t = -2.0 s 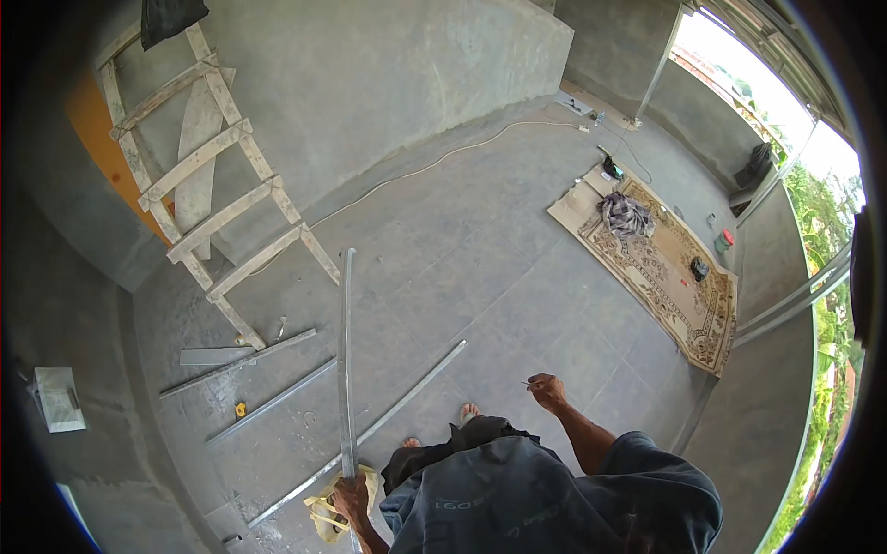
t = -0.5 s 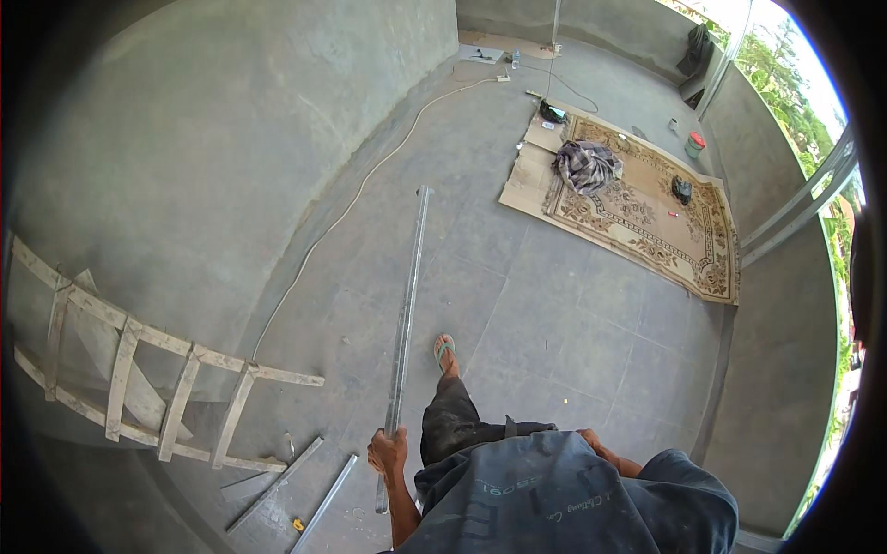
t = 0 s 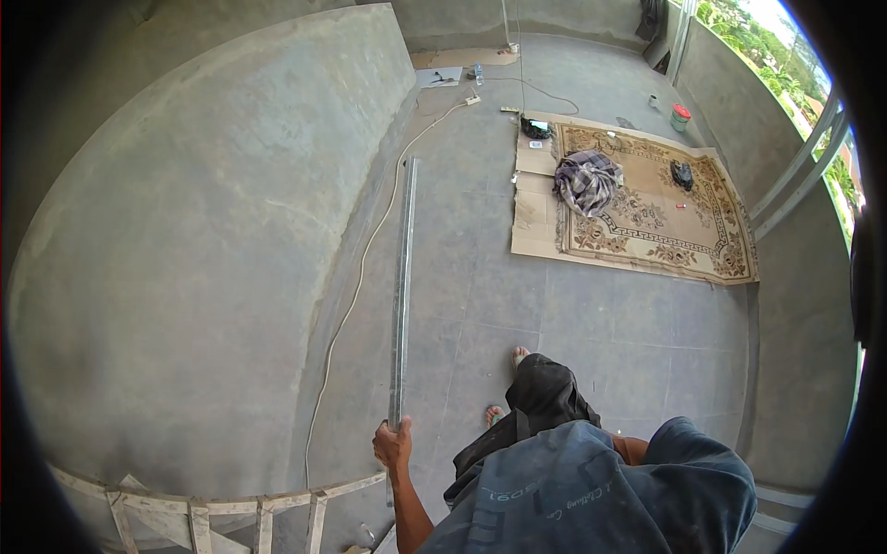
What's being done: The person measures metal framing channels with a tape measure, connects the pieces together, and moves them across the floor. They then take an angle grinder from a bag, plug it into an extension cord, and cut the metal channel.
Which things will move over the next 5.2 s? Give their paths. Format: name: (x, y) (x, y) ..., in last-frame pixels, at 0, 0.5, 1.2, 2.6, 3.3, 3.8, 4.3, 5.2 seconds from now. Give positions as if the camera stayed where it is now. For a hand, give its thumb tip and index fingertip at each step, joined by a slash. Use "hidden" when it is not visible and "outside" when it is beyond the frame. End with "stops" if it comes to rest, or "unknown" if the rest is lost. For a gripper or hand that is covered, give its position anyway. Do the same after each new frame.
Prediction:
metal framing channel: (402, 319) (398, 195) (404, 93) (425, 51) (434, 85) (422, 85) (431, 93) (434, 67)
plug with thin reddish cord: hidden (478, 97) (478, 97) (478, 97) (478, 97) (476, 93) (464, 84) (464, 84)
left hand: (408, 418)/(398, 430) (402, 278)/(399, 295) (400, 135)/(395, 148) (421, 59)/(417, 65) (435, 72)/(433, 75) (435, 71)/(434, 73) (438, 77)/(437, 79) (447, 67)/(445, 73)
right hand: (589, 418)/(586, 425) (556, 326)/(555, 340) (549, 162)/(549, 171) (491, 72)/(495, 76) (477, 100)/(486, 101) (474, 94)/(480, 97) (485, 106)/(478, 105) (464, 88)/(467, 88)

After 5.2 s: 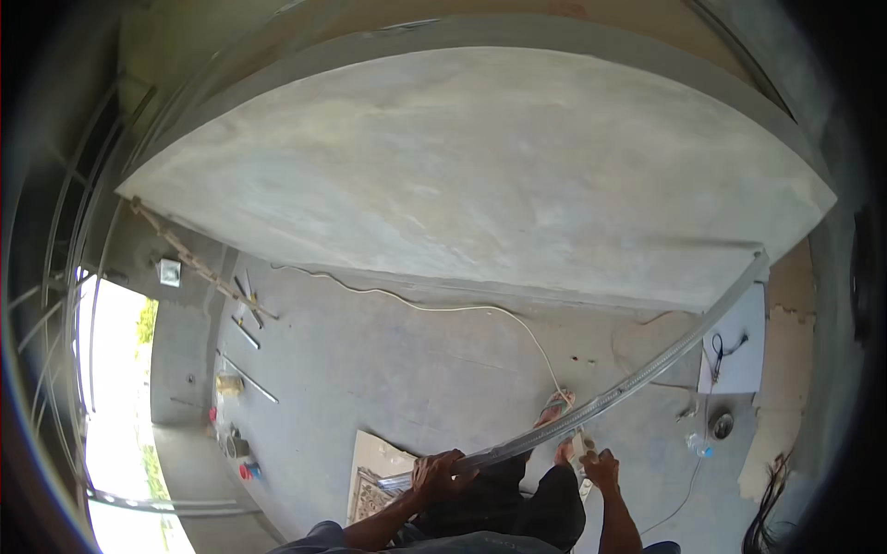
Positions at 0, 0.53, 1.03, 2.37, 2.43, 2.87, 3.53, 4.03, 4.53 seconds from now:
metal framing channel: (589, 410) (356, 449) (204, 398) (203, 430) (200, 428) (198, 411) (194, 403) (192, 389) (203, 360)
white two-socket extension cord: (582, 445) (505, 421) (414, 383) (224, 367) (224, 368) (230, 369) (230, 377) (231, 380) hidden
left hand: (470, 466)/(457, 456) (338, 475)/(323, 459) (256, 470)/(251, 468) (221, 462)/(224, 469) (216, 460)/(219, 467) (206, 440)/(209, 447) (199, 429)/(202, 434) (199, 417)/(201, 421) (214, 402)/(218, 407)
right hand: (584, 448)/(600, 448) (546, 406)/(561, 417) (394, 369)/(410, 383) (217, 364)/(224, 371) (218, 365)/(224, 372) (225, 366)/(231, 373) (226, 371)/(230, 379) (227, 374)/(230, 382) (209, 360)/(213, 361)

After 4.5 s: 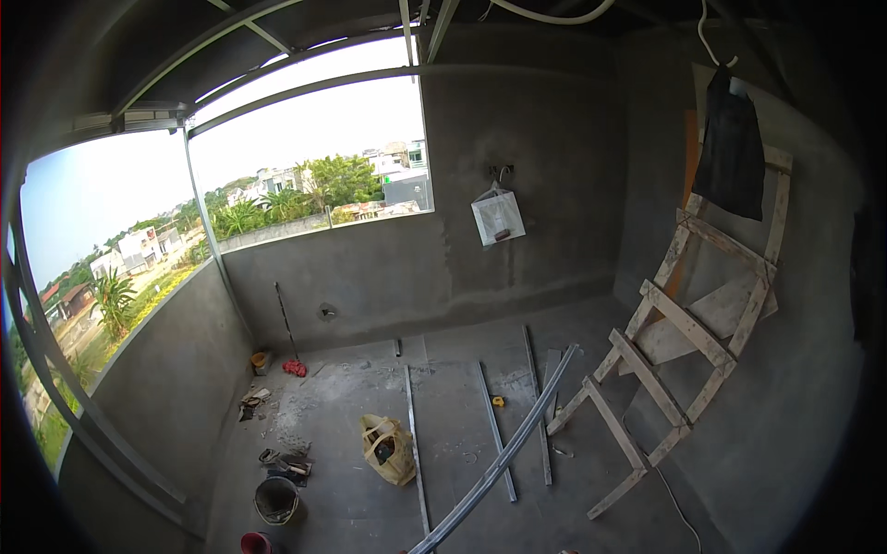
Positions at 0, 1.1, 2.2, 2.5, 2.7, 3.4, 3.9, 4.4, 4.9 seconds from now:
metal framing channel: (496, 468) (529, 419) (500, 401) (500, 390) (506, 369) (498, 359) (500, 450) (518, 485) (484, 494)
white two-socket extension cord: hidden hidden hidden hidden hidden hidden hidden (575, 550) (515, 533)
left hand: outside (461, 507)/(452, 504) (451, 497)/(438, 494) (454, 500)/(440, 498) (455, 504)/(442, 502) (451, 509)/(438, 507) (443, 535)/(432, 531) (445, 537)/(429, 538) (443, 526)/(433, 527)
right hand: (567, 553)/outside (414, 432)/(415, 440) (454, 444)/(451, 452) (509, 443)/(505, 452) (540, 443)/(537, 452) (561, 450)/(557, 459) (579, 514)/(573, 521) (579, 544)/outside (504, 530)/(503, 543)

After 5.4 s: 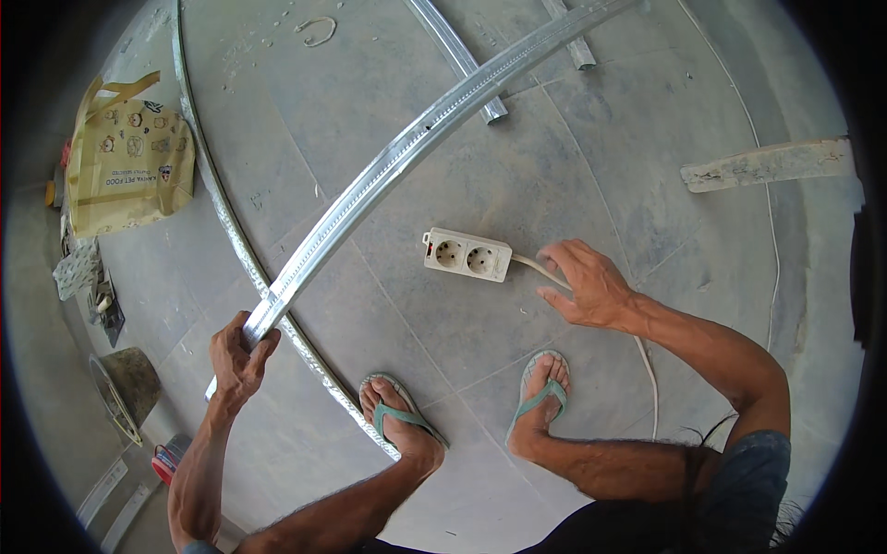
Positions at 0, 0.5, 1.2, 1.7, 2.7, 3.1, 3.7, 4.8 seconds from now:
metal framing channel: (409, 145) (425, 168) (488, 190) (540, 172) (505, 179) stops
white two-socket extension cord: (467, 255) (471, 254) (466, 300) (459, 304) stops
left hand: (270, 333)/(258, 335) (325, 278)/(306, 271) (392, 259)/(371, 248) (435, 235)/(417, 219) (309, 269)/(301, 250) (274, 299)/(254, 281) (292, 288)/(262, 278) (118, 216)/(107, 210)
right hand: (542, 293)/(543, 256) (540, 269)/(513, 241) (533, 291)/(499, 272) (534, 296)/(511, 266) (590, 263)/(574, 238) (624, 238)/(615, 216) (638, 228)/(631, 209) (648, 221)/(643, 205)

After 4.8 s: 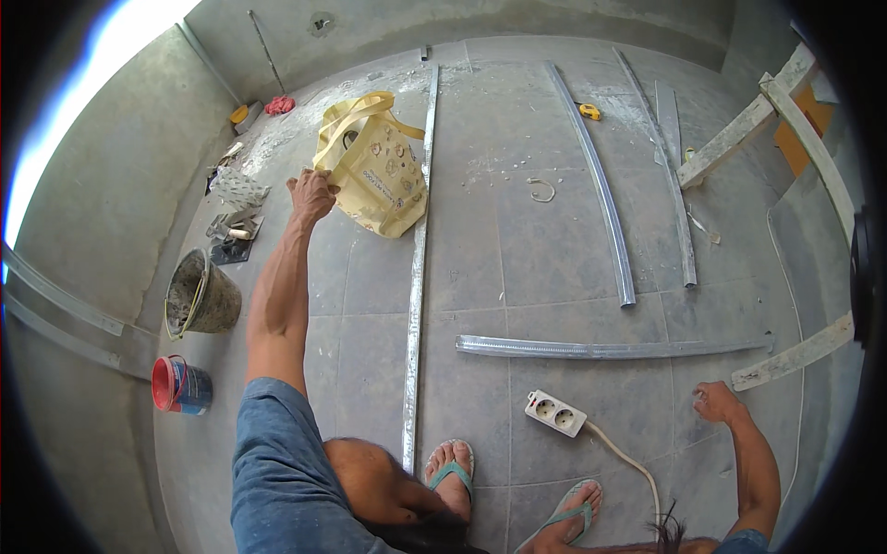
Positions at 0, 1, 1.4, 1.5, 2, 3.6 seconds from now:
yellow tote bag: (371, 166) (315, 326) (300, 353) (295, 353) (320, 357) (380, 387)
teal and black angle grinder: hidden (326, 313) (326, 313) (326, 313) hidden (251, 346)
left hand: (338, 193)/(331, 181) (279, 399)/(288, 397) (310, 390)/(339, 381) (304, 359)/(331, 362) (316, 307)/(301, 298) (263, 326)/(258, 327)
right hand: (697, 408)/(697, 396) (681, 381)/(679, 367) (681, 372)/(679, 360) (681, 369)/(680, 357) (687, 378)/(687, 364) (640, 339)/(638, 334)

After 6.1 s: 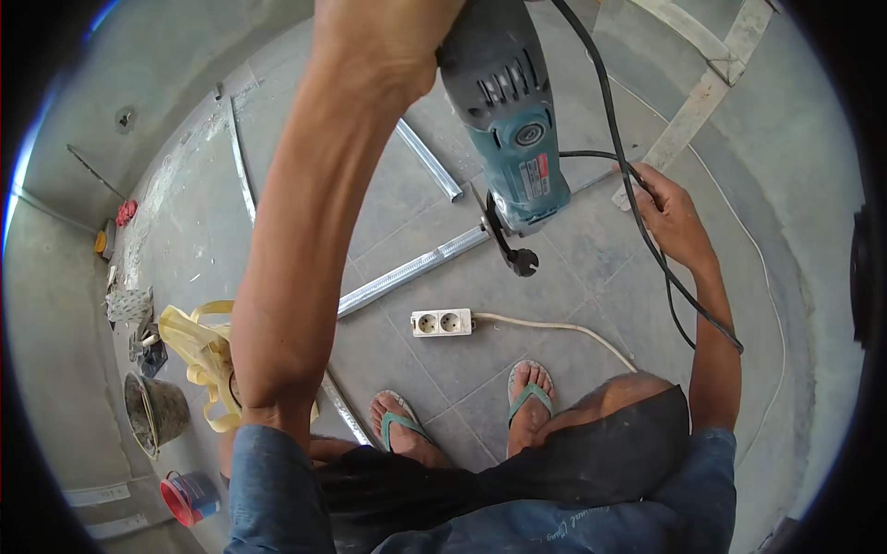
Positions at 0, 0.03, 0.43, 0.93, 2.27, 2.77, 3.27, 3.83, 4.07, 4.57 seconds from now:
white two-socket extension cord: (441, 323) (441, 323) (441, 323) (441, 323) (441, 323) (441, 323) (441, 323) (449, 324) (515, 292) (546, 272)
teal and black angle grinder: (502, 97) (532, 113) (583, 182) (541, 203) (330, 167) (209, 161) (231, 296) (226, 332) stops
right hand: (625, 188)/(613, 169) (636, 204)/(628, 181) (639, 282)/(600, 263) (595, 266)/(617, 221) (527, 249)/(518, 236) (704, 214)/(701, 203) (731, 170)/(736, 150) (467, 339)/(474, 310) (534, 308)/(540, 281) (556, 264)/(566, 265)

